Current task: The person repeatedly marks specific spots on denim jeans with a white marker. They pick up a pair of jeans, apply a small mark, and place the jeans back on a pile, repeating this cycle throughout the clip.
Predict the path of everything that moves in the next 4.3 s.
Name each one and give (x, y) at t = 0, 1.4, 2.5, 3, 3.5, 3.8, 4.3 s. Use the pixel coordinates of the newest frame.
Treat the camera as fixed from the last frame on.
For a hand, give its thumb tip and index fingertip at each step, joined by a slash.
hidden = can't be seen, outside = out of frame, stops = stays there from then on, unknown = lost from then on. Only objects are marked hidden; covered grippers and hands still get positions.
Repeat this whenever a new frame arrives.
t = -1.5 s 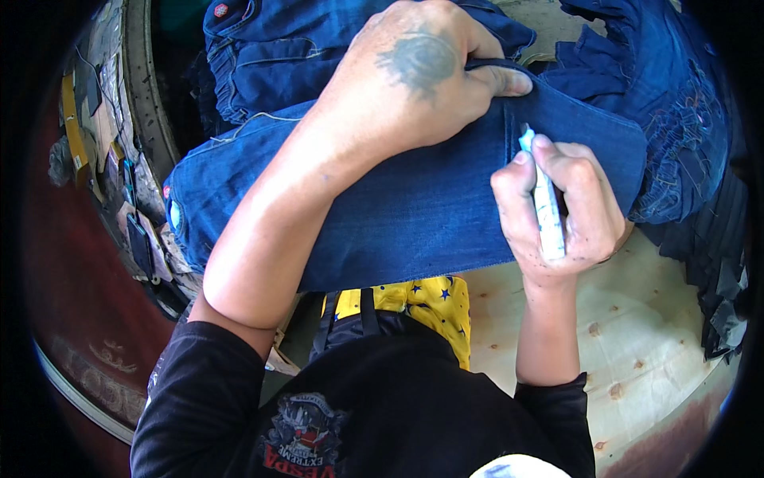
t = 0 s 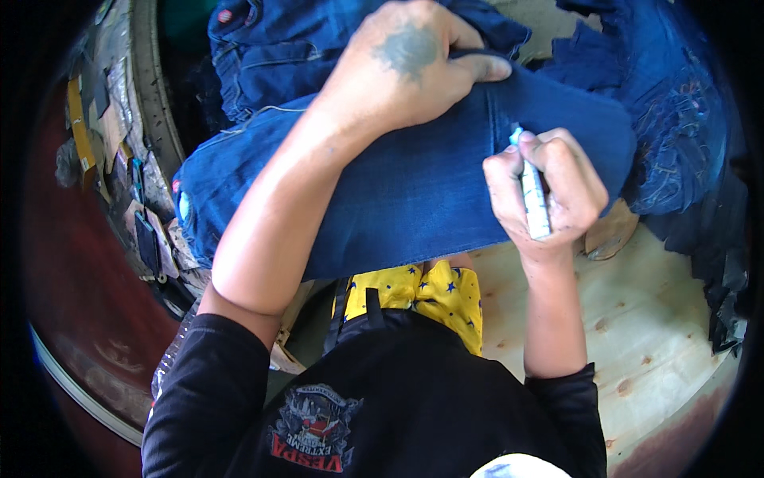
white marker-like tool: (531, 185) (603, 148) (608, 186) stops
blue denim jeans: (406, 185) (369, 186) (380, 195) (371, 205) (372, 201) (372, 196) (372, 195)
left hand: (493, 76)/(470, 61) (479, 167)/(494, 177) (468, 188)/(480, 199) (479, 212)/(493, 225) (463, 219)/(475, 231) (476, 194)/(481, 195) (489, 186)/(486, 180)
right hand: (519, 147)/(527, 153) (561, 143)/(570, 172) (565, 180)/(572, 203) (561, 185)/(572, 205) (556, 190)/(571, 208) stops

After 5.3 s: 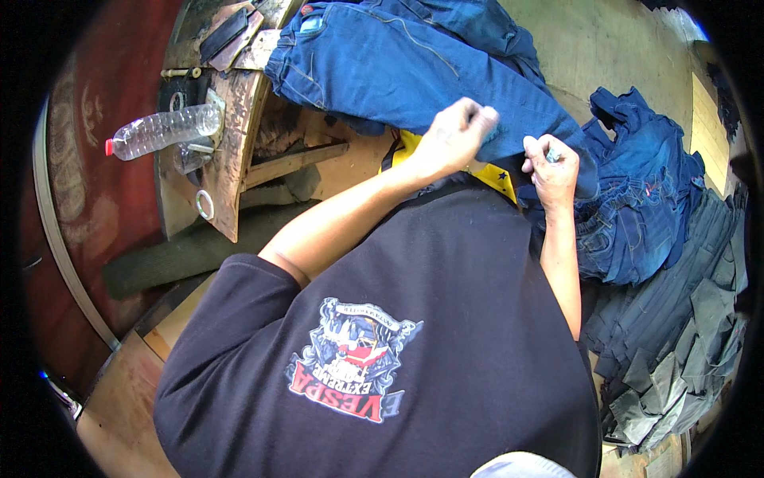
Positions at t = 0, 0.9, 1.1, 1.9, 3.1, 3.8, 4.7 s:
white marker-like tool: (553, 155) (599, 166) (600, 190) (421, 107) (442, 76) (436, 79) (447, 82)
blue denim jeans: (420, 81) (432, 83) (437, 85) (438, 92) (421, 68) (421, 68) (425, 56)
left hand: (490, 114)/(481, 122) (335, 28)/(328, 12) (365, 71)/(367, 40) (452, 67)/(458, 51) (461, 49)/(455, 39) (459, 51)/(448, 42) (463, 44)/(435, 34)
right hand: (526, 138)/(530, 160) (603, 148)/(605, 148) (602, 182)/(602, 185) (430, 95)/(433, 88) (445, 67)/(449, 60) (441, 69)/(445, 61) (452, 71)/(456, 64)

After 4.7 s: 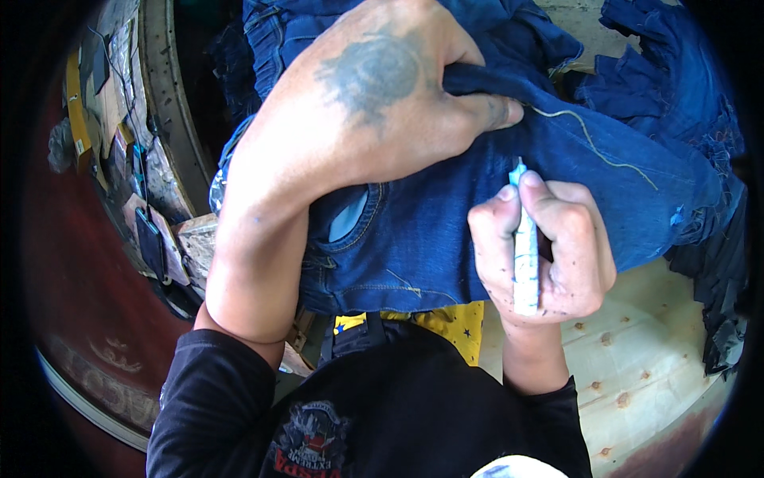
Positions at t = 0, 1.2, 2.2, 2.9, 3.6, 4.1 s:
white marker-like tool: (525, 243) (536, 246) (534, 232) (544, 224) (539, 225) (545, 219)
blue denim jeans: (454, 197) (445, 216) (456, 189) (447, 198) (449, 198) (451, 193)
left hand: (515, 114)/(442, 116) (506, 113)/(422, 111) (527, 83)/(503, 57) (540, 81)/(498, 62) (535, 80)/(492, 57) (520, 68)/(486, 53)
right hand: (516, 189)/(525, 183) (532, 190)/(536, 193) (521, 170)/(532, 178) (529, 170)/(537, 172) (526, 173)/(533, 183) (533, 173)/(537, 172)

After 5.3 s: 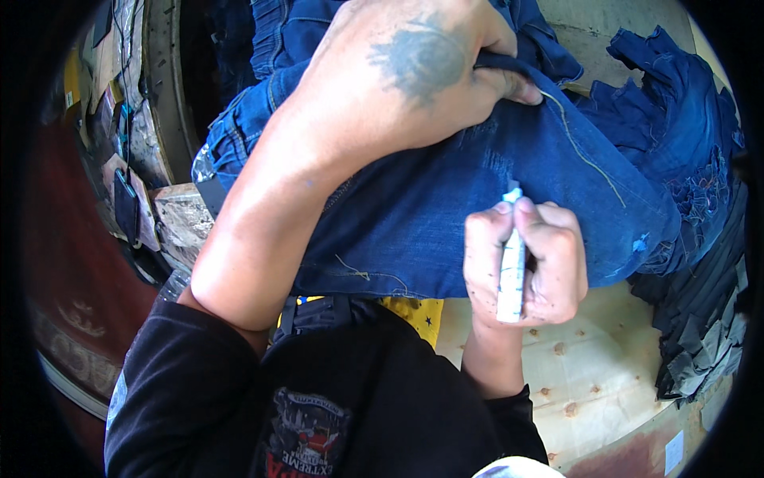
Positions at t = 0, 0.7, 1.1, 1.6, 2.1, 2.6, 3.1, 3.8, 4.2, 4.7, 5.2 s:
white marker-like tool: (512, 256) (513, 256) (552, 255) (334, 345) (501, 386) (491, 408) (490, 414) (491, 399) (526, 386) (432, 417) (444, 408)
blue denim jeans: (436, 191) (442, 193) (458, 289) (533, 337) (556, 308) (511, 379) (494, 399) (485, 400) (460, 380) (427, 411) (430, 413)
left hand: (525, 93)/(481, 77) (533, 101)/(488, 77) (516, 103)/(496, 27) (254, 187)/(284, 173) (439, 245)/(460, 235) (400, 322)/(442, 285) (388, 334)/(436, 305) (389, 341)/(432, 311) (357, 307)/(386, 254) (317, 338)/(374, 291) (318, 343)/(372, 298)
right hand: (511, 196)/(519, 205) (510, 193)/(521, 200) (536, 198)/(555, 180) (297, 370)/(296, 321) (489, 382)/(518, 367) (480, 405)/(495, 396) (478, 412)/(493, 402) (480, 399)/(493, 384) (515, 385)/(532, 367) (417, 420)/(424, 404) (427, 407)/(441, 397)

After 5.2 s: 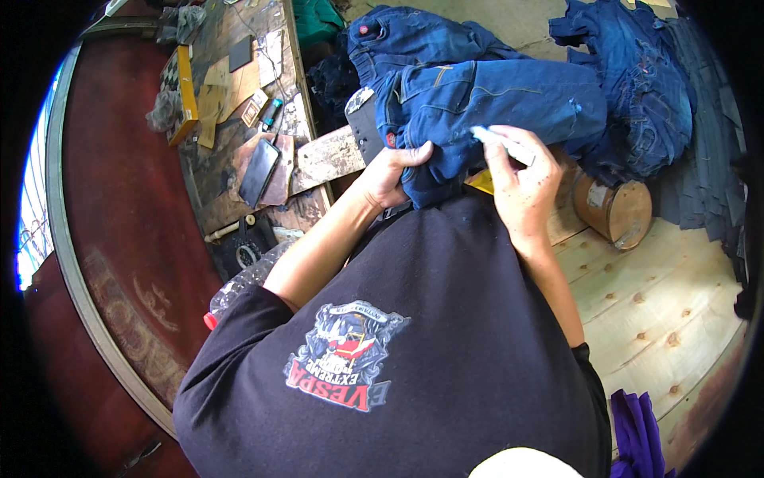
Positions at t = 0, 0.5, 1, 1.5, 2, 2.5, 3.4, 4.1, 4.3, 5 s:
white marker-like tool: (504, 143) (504, 142) (509, 144) (606, 99) hidden (694, 56) (715, 130) (600, 29) (491, 16) (574, 86)
blue denim jeans: (483, 110) (485, 109) (485, 109) (479, 112) (653, 79) (411, 41) (397, 33) stops
blue denim jeans: (645, 93) (645, 93) (645, 93) (645, 93) (645, 93) (645, 93) (680, 94) (668, 102) (613, 90) (535, 103)
left hand: (429, 142)/(451, 136) (447, 142)/(458, 129) (447, 155)/(456, 126) (381, 190)/(374, 175) (627, 34)/(621, 32) (302, 63)/(279, 76) (686, 182)/(671, 160) (626, 106)/(609, 117) (538, 102)/(533, 123) (492, 105)/(484, 105)
right hand: (493, 140)/(495, 131) (492, 136)/(495, 129) (496, 141)/(498, 129) (594, 93)/(595, 88) unknown

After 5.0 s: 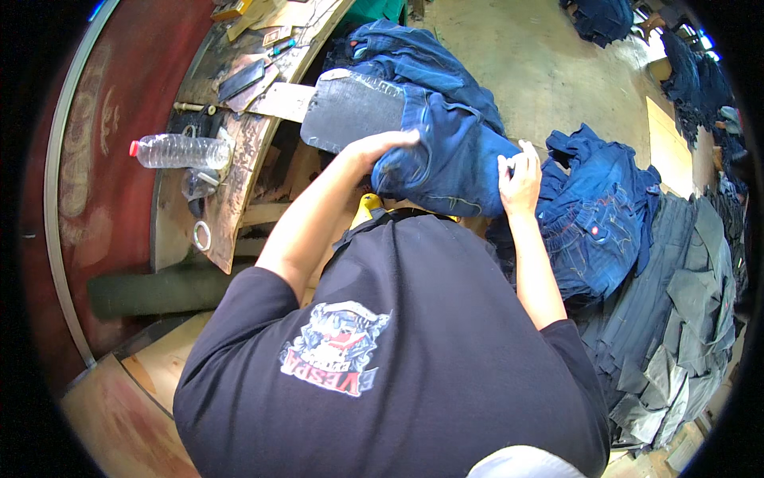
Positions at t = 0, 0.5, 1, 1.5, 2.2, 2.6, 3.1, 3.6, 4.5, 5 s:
white marker-like tool: (510, 167) (447, 148) (415, 110) (432, 118) (459, 164) (446, 171) (439, 170) (417, 133) (415, 143) (411, 146)
blue denim jeans: (460, 155) (400, 130) (385, 129) (385, 129) (413, 143) (402, 143) (401, 136) (398, 137) (397, 133) (394, 130)
left hand: (420, 134)/(424, 139) (309, 118)/(305, 92) (389, 97)/(401, 91) (408, 94)/(431, 97) (475, 101)/(446, 101) (429, 111)/(419, 109) (424, 108)/(420, 102) (434, 91)/(446, 85) (429, 85)/(438, 82) (430, 83)/(441, 81)
right hand: (504, 157)/(516, 160) (435, 143)/(446, 142) (411, 113)/(414, 102) (422, 114)/(430, 103) (464, 157)/(460, 157) (439, 161)/(445, 154) (436, 162)/(440, 153) (417, 124)/(418, 119) (417, 134)/(417, 126) (414, 137)/(415, 130)

